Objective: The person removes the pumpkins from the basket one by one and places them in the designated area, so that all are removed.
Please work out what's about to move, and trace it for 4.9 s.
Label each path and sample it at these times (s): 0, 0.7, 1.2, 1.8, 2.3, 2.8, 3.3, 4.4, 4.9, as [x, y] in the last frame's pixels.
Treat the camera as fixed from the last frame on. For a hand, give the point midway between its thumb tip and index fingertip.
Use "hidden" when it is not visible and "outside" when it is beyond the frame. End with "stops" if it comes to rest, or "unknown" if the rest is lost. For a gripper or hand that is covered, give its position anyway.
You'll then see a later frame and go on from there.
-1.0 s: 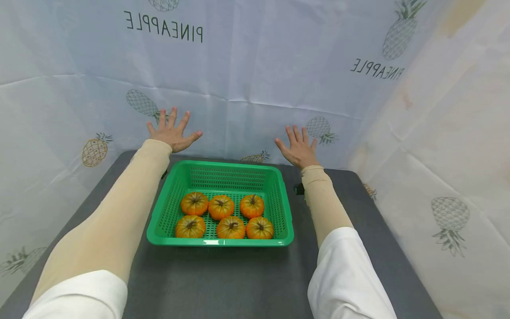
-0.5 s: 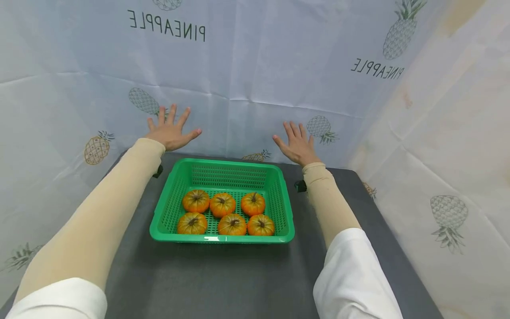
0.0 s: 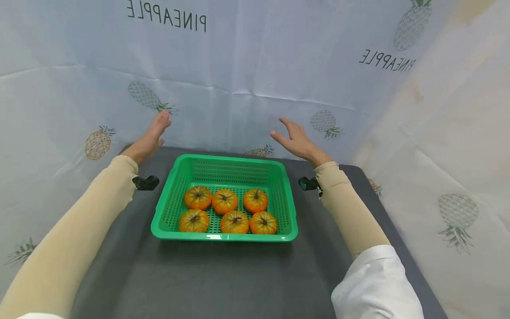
small orange pumpkin: [256, 201] [256, 201] [256, 201] [256, 201] [256, 201] [256, 201] [255, 202] [252, 196] [252, 187]
left hand: [165, 110] [151, 151] [161, 169] [163, 180] stops
right hand: [275, 124] [241, 165] [242, 182] [241, 194] [237, 193] [242, 198] [244, 203] [247, 197] [246, 190]

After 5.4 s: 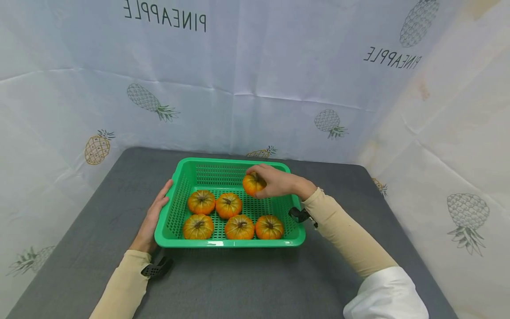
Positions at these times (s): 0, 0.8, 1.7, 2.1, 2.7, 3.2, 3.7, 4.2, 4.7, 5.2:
small orange pumpkin: [255, 184] [262, 177] [276, 168] [281, 166] [291, 163] [297, 163] [303, 164] [306, 167] [304, 170] [304, 174]
right hand: [249, 186] [256, 178] [269, 168] [274, 168] [285, 163] [292, 163] [298, 163] [301, 166] [301, 169] [300, 174]

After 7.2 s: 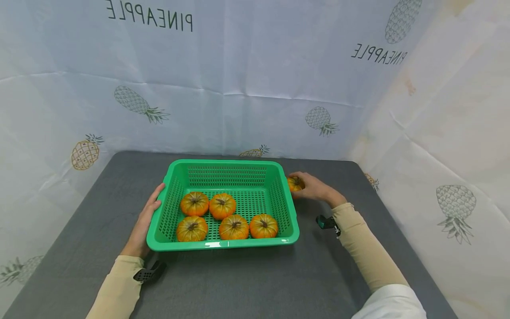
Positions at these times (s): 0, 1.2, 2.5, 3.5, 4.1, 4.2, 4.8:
right hand: [290, 186] [291, 189] [292, 185] [289, 163] [274, 157] [273, 157] [254, 153]

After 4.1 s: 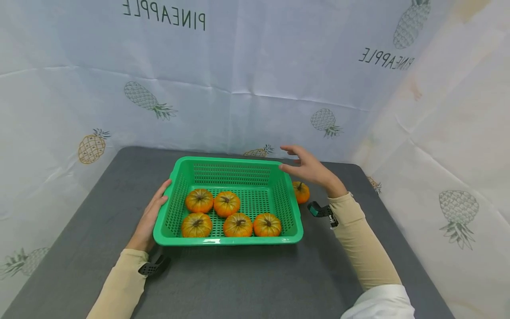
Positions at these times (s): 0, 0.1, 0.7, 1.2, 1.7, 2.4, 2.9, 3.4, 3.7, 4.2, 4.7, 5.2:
right hand: [280, 157] [279, 156] [261, 151] [239, 159] [225, 170] [218, 184] [218, 192] [220, 197] [220, 198] [219, 200] [219, 203] [218, 205]

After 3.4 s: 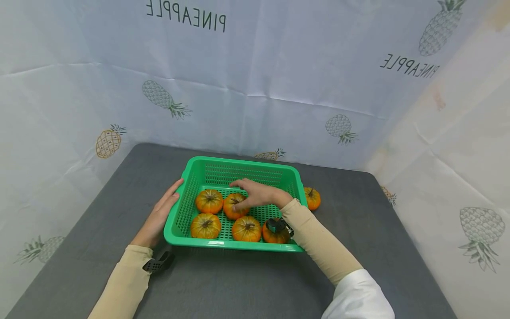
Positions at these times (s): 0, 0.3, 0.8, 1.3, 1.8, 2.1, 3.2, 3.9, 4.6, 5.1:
small orange pumpkin: [236, 206] [236, 206] [236, 206] [236, 206] [236, 206] [236, 207] [238, 201] [242, 198] [249, 191] [258, 186]
right hand: [229, 199] [230, 200] [229, 202] [229, 204] [228, 206] [228, 207] [229, 202] [233, 198] [240, 192] [248, 188]

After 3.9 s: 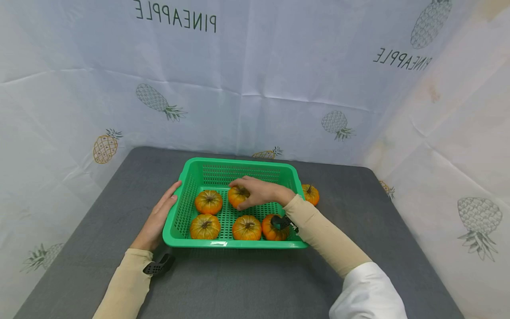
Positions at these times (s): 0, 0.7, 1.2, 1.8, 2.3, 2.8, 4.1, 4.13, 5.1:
small orange pumpkin: [240, 198] [246, 191] [255, 185] [269, 177] [281, 170] [292, 167] [316, 164] [316, 164] [329, 169]
right hand: [231, 199] [238, 192] [246, 187] [260, 177] [271, 170] [284, 166] [310, 162] [310, 162] [325, 165]

